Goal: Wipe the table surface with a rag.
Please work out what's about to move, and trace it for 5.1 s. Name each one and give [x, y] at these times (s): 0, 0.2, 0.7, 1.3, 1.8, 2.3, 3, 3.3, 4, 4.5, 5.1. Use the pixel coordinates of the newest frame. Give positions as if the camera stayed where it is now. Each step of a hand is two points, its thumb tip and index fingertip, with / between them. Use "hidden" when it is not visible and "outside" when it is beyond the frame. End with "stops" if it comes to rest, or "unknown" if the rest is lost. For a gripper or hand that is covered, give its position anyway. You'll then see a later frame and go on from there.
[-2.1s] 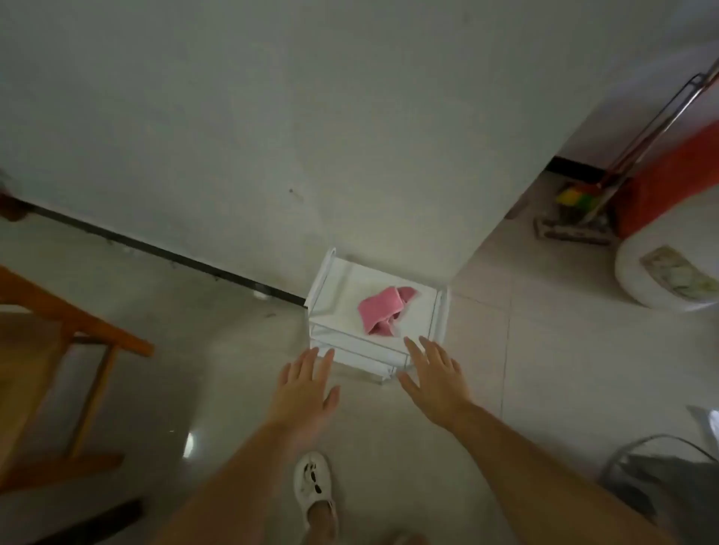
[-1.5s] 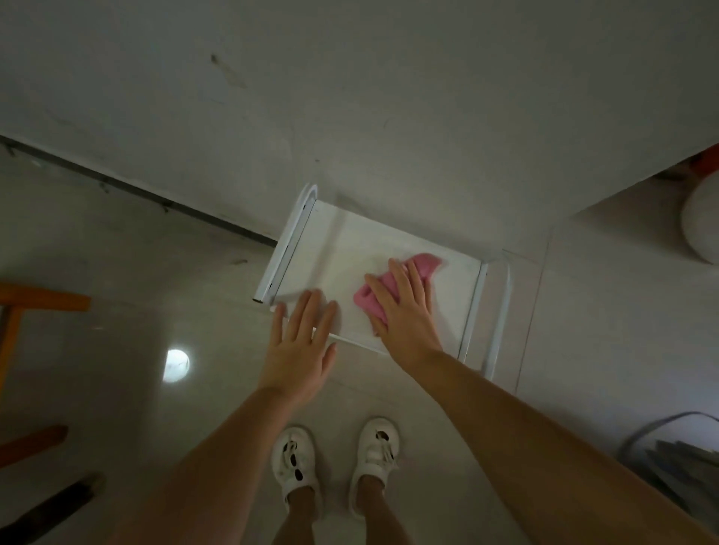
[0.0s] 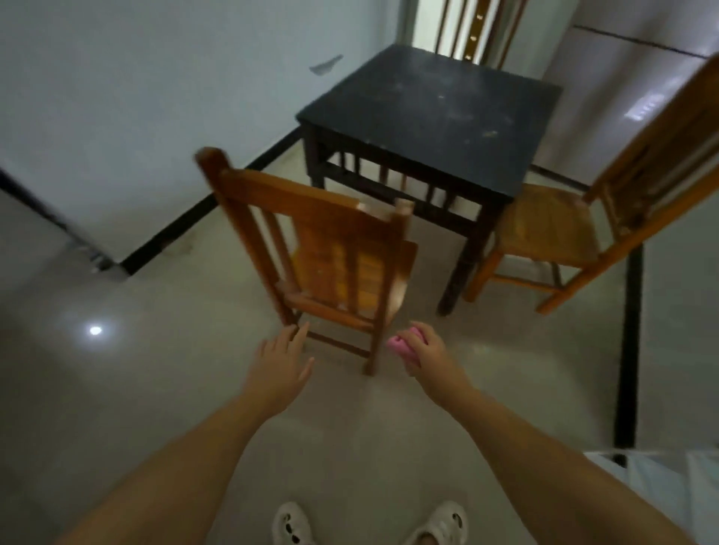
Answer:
pink rag: [404, 344] [287, 318] [149, 218] [169, 113] [271, 84] [361, 73] [393, 100] [452, 97] [484, 103] [439, 98] [504, 113]
left hand: [311, 354]/[300, 332] [199, 331]/[194, 303] [84, 210]/[90, 194] [118, 102]/[135, 95] [231, 64]/[245, 59] [329, 55]/[343, 49] [419, 86]/[431, 97] [440, 96]/[454, 106] [442, 97]/[452, 107] [445, 90]/[456, 100] [467, 86]/[479, 95]
right hand: [396, 347]/[393, 331] [283, 327]/[285, 308] [156, 227]/[155, 214] [162, 112]/[178, 119] [266, 83]/[275, 87] [357, 74]/[366, 75] [380, 109]/[403, 105] [447, 109]/[459, 107] [477, 114]/[490, 112] [428, 112]/[443, 105] [495, 121]/[507, 119]

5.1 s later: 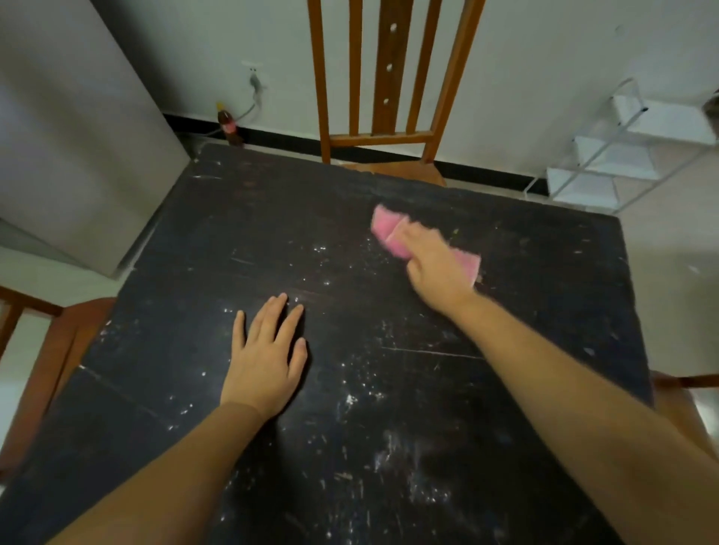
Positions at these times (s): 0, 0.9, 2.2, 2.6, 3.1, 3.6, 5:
pink rag: [413, 240] [350, 320] [296, 181] [260, 241] [219, 263] [157, 307] [201, 405]
left hand: [300, 337]/[295, 306] [292, 331]/[290, 296] [199, 332]/[202, 307] [197, 336]/[202, 308] [174, 332]/[185, 312] [60, 446]/[69, 415] [87, 455]/[95, 420]
right hand: [419, 260]/[400, 239] [357, 337]/[326, 307] [295, 191]/[280, 169] [278, 221]/[253, 198] [227, 274]/[196, 261] [152, 319]/[139, 317] [206, 419]/[183, 418]

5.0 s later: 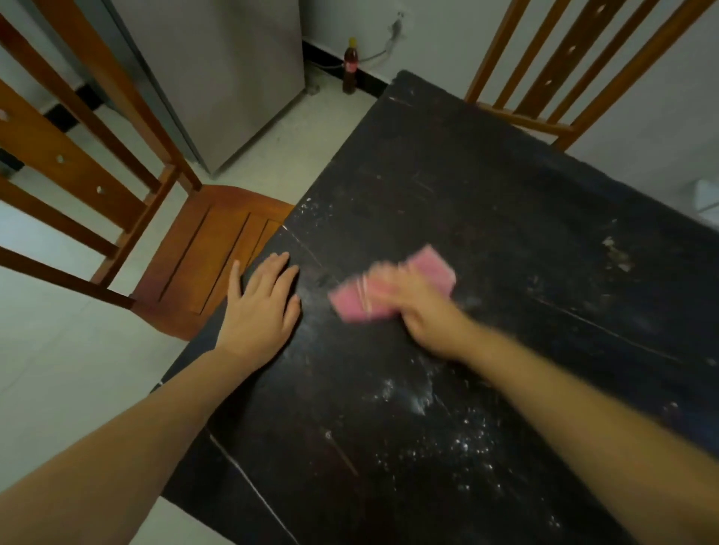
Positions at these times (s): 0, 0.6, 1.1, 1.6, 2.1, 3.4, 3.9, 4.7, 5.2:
pink rag: [391, 287] [444, 223] [528, 218] [486, 332] [469, 284] [532, 376] [604, 320] outside outside
left hand: [293, 294]/[287, 273] [353, 290]/[349, 266] [357, 290]/[347, 268] [357, 290]/[349, 267] [354, 290]/[349, 264] [501, 321]/[489, 299] [490, 322]/[488, 299] stops
right hand: [397, 298]/[368, 293] [461, 240]/[434, 231] [502, 252]/[482, 249] [468, 348]/[456, 308] [454, 305]/[435, 271] [536, 397]/[515, 354] [597, 345]/[591, 304] outside/[565, 519] outside/[614, 510]

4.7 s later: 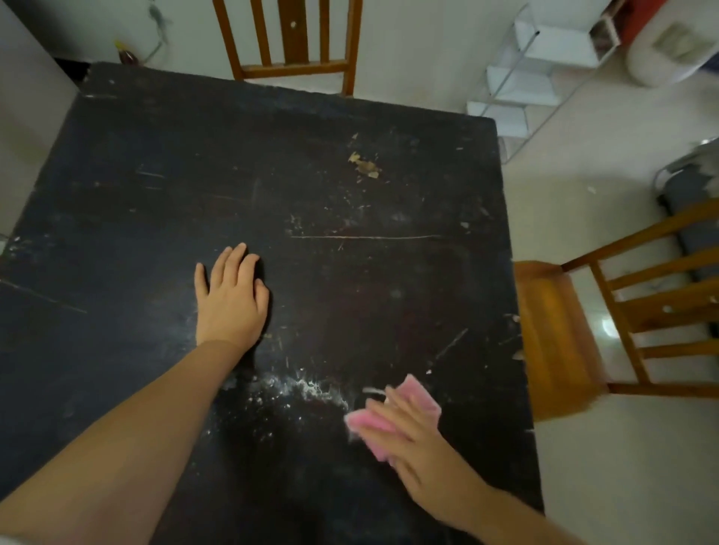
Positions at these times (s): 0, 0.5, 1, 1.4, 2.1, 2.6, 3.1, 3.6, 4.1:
pink rag: [393, 418] [439, 404] [444, 456] outside [416, 464] [407, 359] [324, 348] [263, 414] outside
left hand: [256, 279]/[253, 256] [255, 279]/[252, 256] [176, 475]/[188, 422] [124, 524]/[132, 468] [126, 521]/[133, 468] [131, 519]/[132, 467] [127, 518]/[118, 462] [116, 516]/[112, 465] [108, 520]/[109, 466]
right hand: [387, 441]/[350, 416] [427, 425]/[402, 386] [422, 473]/[422, 424] [512, 541]/[503, 520] [397, 473]/[388, 430] [398, 366]/[386, 330] [340, 348]/[321, 315] [283, 417]/[246, 380] [211, 544]/outside

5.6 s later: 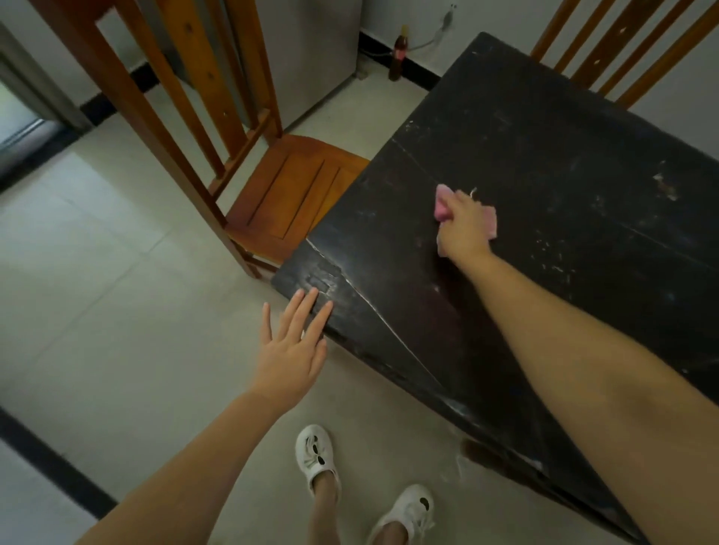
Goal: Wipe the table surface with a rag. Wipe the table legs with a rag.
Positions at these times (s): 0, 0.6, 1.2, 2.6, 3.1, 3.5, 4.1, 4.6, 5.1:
pink rag: [461, 214] [347, 223] [516, 377] [590, 368] outside outside outside [503, 490] [504, 482]
left hand: [325, 331]/[324, 299] [273, 290]/[265, 260] [437, 355]/[428, 329] [464, 362]/[450, 328] [460, 367]/[456, 336] outside [557, 516]/[561, 479] [570, 508]/[585, 476] [571, 508]/[587, 478]
right hand: [452, 223]/[439, 196] [344, 242]/[314, 240] [514, 401]/[500, 362] [548, 371]/[565, 337] outside outside outside/[591, 544] [491, 480]/[515, 476] [497, 481]/[514, 477]

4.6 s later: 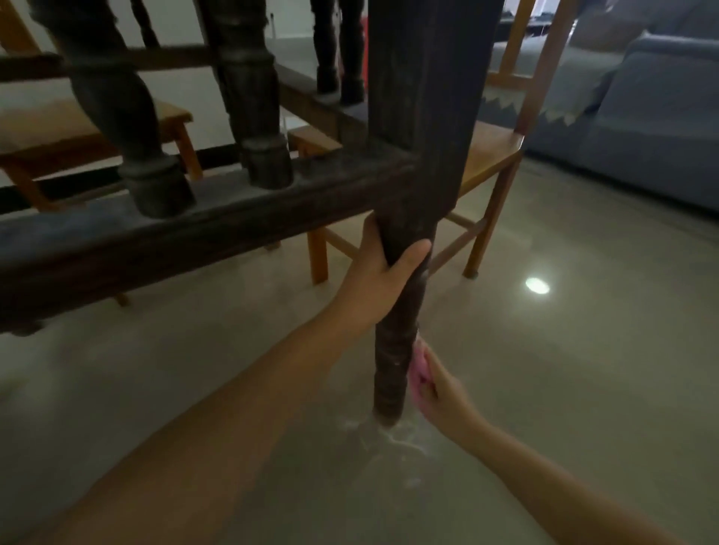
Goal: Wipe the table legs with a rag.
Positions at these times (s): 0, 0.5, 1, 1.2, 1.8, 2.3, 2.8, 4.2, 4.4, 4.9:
pink rag: [419, 371] [414, 365] [417, 324] [413, 407] [396, 372] [386, 392] [439, 295] [409, 363] [419, 341] [530, 304]
left hand: [430, 234]/[392, 196] [431, 234]/[395, 195] [436, 233]/[393, 199] [440, 231]/[394, 198] [424, 235]/[393, 197] [428, 238]/[391, 196] [431, 239]/[391, 195] [432, 236]/[391, 195] [432, 238]/[392, 197] [367, 333]/[334, 308]
right hand: [397, 382]/[405, 339] [413, 377]/[409, 342] [420, 328]/[413, 297] [406, 391]/[401, 378] [394, 402]/[375, 383] [395, 404]/[384, 382] [444, 294]/[439, 261] [401, 357]/[409, 324] [408, 341]/[411, 308] [535, 315]/[508, 280]

